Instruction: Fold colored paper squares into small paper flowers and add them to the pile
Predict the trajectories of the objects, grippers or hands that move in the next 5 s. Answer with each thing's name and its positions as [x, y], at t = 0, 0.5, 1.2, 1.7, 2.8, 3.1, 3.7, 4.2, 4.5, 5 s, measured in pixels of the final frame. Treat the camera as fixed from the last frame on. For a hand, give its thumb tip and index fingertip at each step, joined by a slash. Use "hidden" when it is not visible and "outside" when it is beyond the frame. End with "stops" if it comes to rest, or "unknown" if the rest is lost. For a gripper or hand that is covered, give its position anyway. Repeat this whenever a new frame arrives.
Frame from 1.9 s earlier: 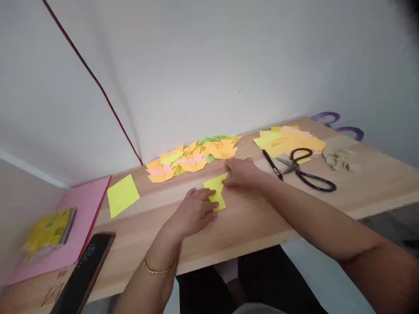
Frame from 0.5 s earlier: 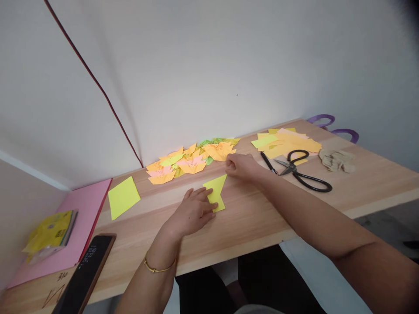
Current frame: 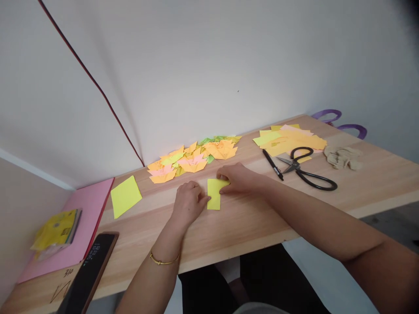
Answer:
folded yellow paper: [215, 191] [219, 196] [222, 197] [220, 195] [211, 182] [210, 183] [212, 185] [218, 196] [207, 188] [200, 182]
left hand: [209, 197]/[204, 199] [210, 196]/[204, 186] [217, 204]/[211, 196] [215, 199]/[210, 192] [193, 178]/[192, 184] [182, 173]/[190, 175] [202, 183]/[203, 181] [205, 185]/[204, 189] [190, 177]/[192, 179] [201, 181]/[201, 178]
right hand: [222, 191]/[222, 181] [223, 184]/[223, 180] [225, 196]/[223, 189] [221, 185]/[219, 185] [217, 173]/[218, 178] [216, 172]/[216, 178] [214, 180]/[211, 179] [217, 187]/[218, 188] [218, 180]/[220, 181] [212, 180]/[217, 182]

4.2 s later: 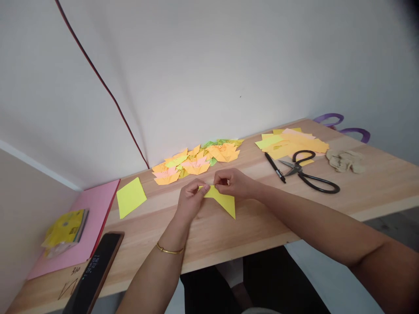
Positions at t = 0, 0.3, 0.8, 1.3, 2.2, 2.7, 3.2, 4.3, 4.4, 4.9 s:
folded yellow paper: [221, 198] [210, 190] [204, 183] [202, 182] [211, 190] [222, 200] [217, 187] [222, 189] [223, 189] [217, 193]
left hand: [208, 187]/[207, 191] [194, 178]/[195, 181] [204, 182]/[204, 180] [207, 185]/[206, 181] [201, 183]/[199, 183] [213, 189]/[213, 190] [203, 184]/[203, 184] [215, 202]/[227, 203] [214, 202]/[226, 204] [215, 202]/[218, 194]
right hand: [220, 189]/[221, 190] [221, 182]/[223, 183] [216, 182]/[220, 184] [216, 183]/[220, 185] [218, 184]/[219, 184] [219, 189]/[220, 189] [226, 179]/[226, 180] [233, 196]/[227, 194] [235, 195]/[227, 194] [230, 186]/[223, 188]

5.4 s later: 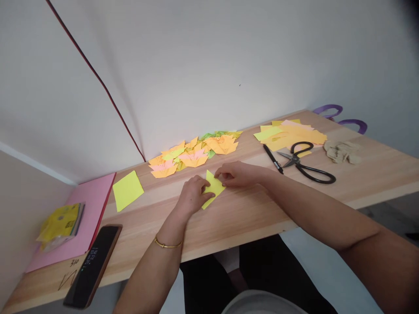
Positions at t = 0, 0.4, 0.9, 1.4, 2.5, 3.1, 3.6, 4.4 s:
left hand: [214, 195]/[210, 188] [211, 194]/[210, 190] [218, 198]/[211, 184] [216, 199]/[210, 188] [204, 203]/[207, 203] [206, 199]/[211, 195] [206, 195]/[208, 197] [206, 194]/[205, 196]
right hand: [227, 182]/[217, 181] [224, 180]/[216, 180] [223, 187]/[218, 182] [224, 187]/[220, 186] [229, 192]/[218, 189] [231, 189]/[228, 188] [228, 186]/[229, 185] [226, 186]/[225, 184]

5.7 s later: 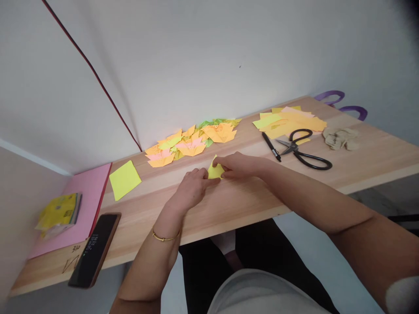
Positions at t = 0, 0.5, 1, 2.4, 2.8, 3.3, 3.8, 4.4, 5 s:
folded yellow paper: [215, 171] [214, 172] [212, 175] [205, 187] [205, 184] [204, 188] [202, 187] [204, 190] [203, 191]
black-handled scissors: [298, 149] [298, 149] [298, 149] [297, 147] [313, 143] [251, 172] [221, 184] [216, 187] [214, 190]
left hand: [204, 185]/[220, 182] [202, 191]/[214, 184] [195, 196]/[206, 187] [193, 198]/[197, 193] [203, 197]/[200, 186] [202, 199]/[197, 191] [204, 195]/[200, 184] [201, 192]/[209, 188] [201, 191]/[209, 188]
right hand: [225, 175]/[216, 168] [225, 175]/[216, 168] [229, 173]/[216, 166] [299, 156]/[302, 160] [306, 159]/[311, 151] [266, 182]/[249, 172] [236, 188]/[220, 187] [231, 195]/[217, 190] [227, 199]/[215, 194]

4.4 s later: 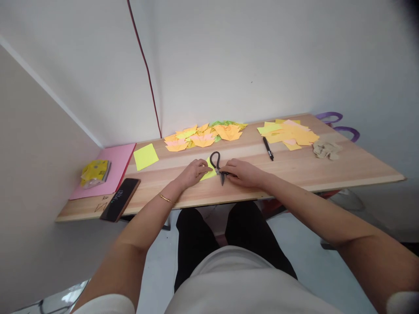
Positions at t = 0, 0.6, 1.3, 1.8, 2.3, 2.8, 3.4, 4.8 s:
black-handled scissors: [220, 170] [218, 172] [216, 172] [216, 174] [214, 175] [213, 176] [210, 178] [284, 146]
left hand: [207, 171]/[214, 171] [207, 171]/[213, 171] [203, 173]/[206, 174] [203, 173]/[206, 174] [203, 172]/[206, 173] [203, 172]/[206, 173] [202, 173]/[201, 172] [204, 166]/[206, 164]
right hand: [230, 176]/[220, 172] [227, 179]/[218, 175] [226, 181]/[219, 177] [225, 183]/[217, 178] [223, 184]/[215, 180] [221, 185]/[213, 181] [218, 187]/[210, 183] [284, 156]/[278, 151]

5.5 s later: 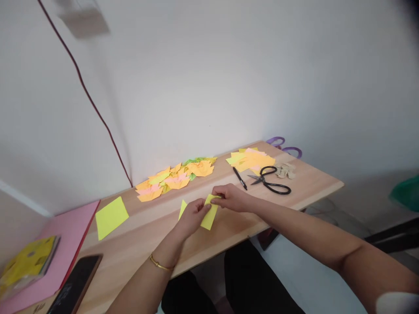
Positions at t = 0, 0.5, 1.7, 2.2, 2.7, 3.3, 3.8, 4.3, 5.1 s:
folded yellow paper: [183, 208] [183, 208] [183, 196] [181, 200] [182, 196] [185, 194] stops
yellow paper strip: [210, 212] [245, 164] [245, 168] stops
left hand: [213, 206]/[211, 211] [180, 194]/[180, 197] [178, 194]/[178, 198] [181, 196]/[180, 195] [182, 196]/[186, 194] [185, 199]/[187, 191] [183, 197]/[183, 193] [183, 197]/[184, 193] [181, 197]/[183, 196]
right hand: [212, 203]/[216, 204] [245, 157]/[245, 155] [186, 198]/[184, 196] [189, 196]/[187, 195] [193, 194]/[187, 192] [187, 191]/[189, 194] [188, 190]/[192, 192] stops

